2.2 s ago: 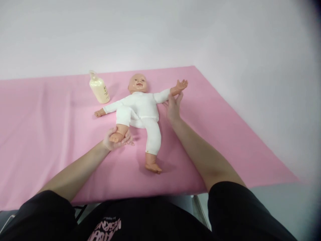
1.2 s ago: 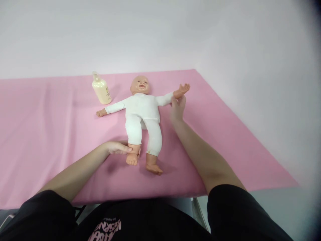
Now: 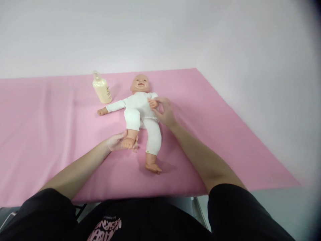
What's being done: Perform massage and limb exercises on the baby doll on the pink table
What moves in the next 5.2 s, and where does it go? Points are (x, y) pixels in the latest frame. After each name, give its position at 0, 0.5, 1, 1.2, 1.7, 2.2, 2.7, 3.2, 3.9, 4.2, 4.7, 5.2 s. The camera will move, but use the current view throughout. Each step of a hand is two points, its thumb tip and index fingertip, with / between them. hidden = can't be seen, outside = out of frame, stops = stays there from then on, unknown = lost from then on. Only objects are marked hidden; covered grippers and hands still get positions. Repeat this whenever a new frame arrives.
left hand: (127, 130)/(136, 142) (130, 146)/(137, 152) (116, 116)/(125, 129) (120, 117)/(129, 129) (123, 149)/(134, 155) (120, 134)/(129, 143) (123, 119)/(129, 131) (123, 153)/(131, 158) (119, 117)/(127, 129) (125, 122)/(131, 134) (125, 165)/(133, 158) (127, 128)/(131, 140)
right hand: (152, 108)/(153, 101) (180, 97)/(182, 94) (152, 109)/(154, 101) (149, 113)/(145, 109) (168, 97)/(173, 91) (172, 96)/(176, 90) (148, 113)/(145, 109) (176, 95)/(178, 91) (148, 113)/(145, 107) (149, 111)/(146, 105) (182, 94)/(178, 92) (165, 97)/(170, 87)

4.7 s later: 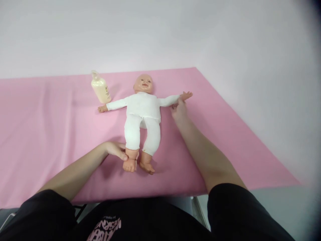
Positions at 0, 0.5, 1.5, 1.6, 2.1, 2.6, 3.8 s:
left hand: (125, 165)/(132, 158) (126, 128)/(130, 140) (136, 170)/(143, 163) (138, 171)/(143, 165) (137, 164)/(144, 155) (137, 142)/(141, 140) (139, 142)/(132, 140)
right hand: (181, 93)/(177, 91) (164, 97)/(169, 87) (175, 92)/(176, 91) (176, 92)/(176, 92) (176, 95)/(174, 95) (179, 94)/(180, 89) (180, 92)/(178, 89)

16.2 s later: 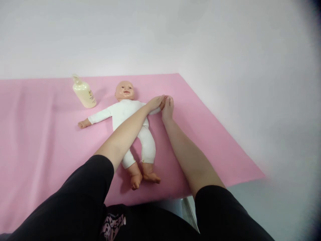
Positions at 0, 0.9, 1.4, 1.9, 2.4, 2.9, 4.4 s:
left hand: (165, 95)/(167, 102) (171, 98)/(165, 107) (167, 98)/(169, 103) unknown
right hand: (169, 96)/(164, 97) (169, 97)/(166, 97) (167, 98)/(169, 93) (162, 98)/(172, 92) (166, 98)/(173, 91) (167, 96)/(172, 91) (165, 96)/(159, 92)

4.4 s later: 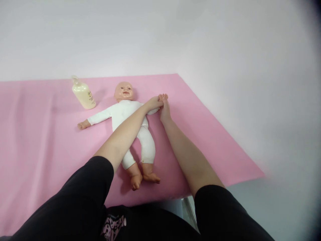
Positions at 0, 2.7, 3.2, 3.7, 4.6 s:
left hand: (165, 102)/(169, 100) (165, 96)/(168, 101) (168, 99)/(167, 104) (165, 95)/(169, 102) (165, 97)/(169, 101)
right hand: (164, 96)/(158, 93) (167, 96)/(160, 97) (172, 96)/(161, 96) (165, 96)/(161, 95) (167, 95)/(160, 98)

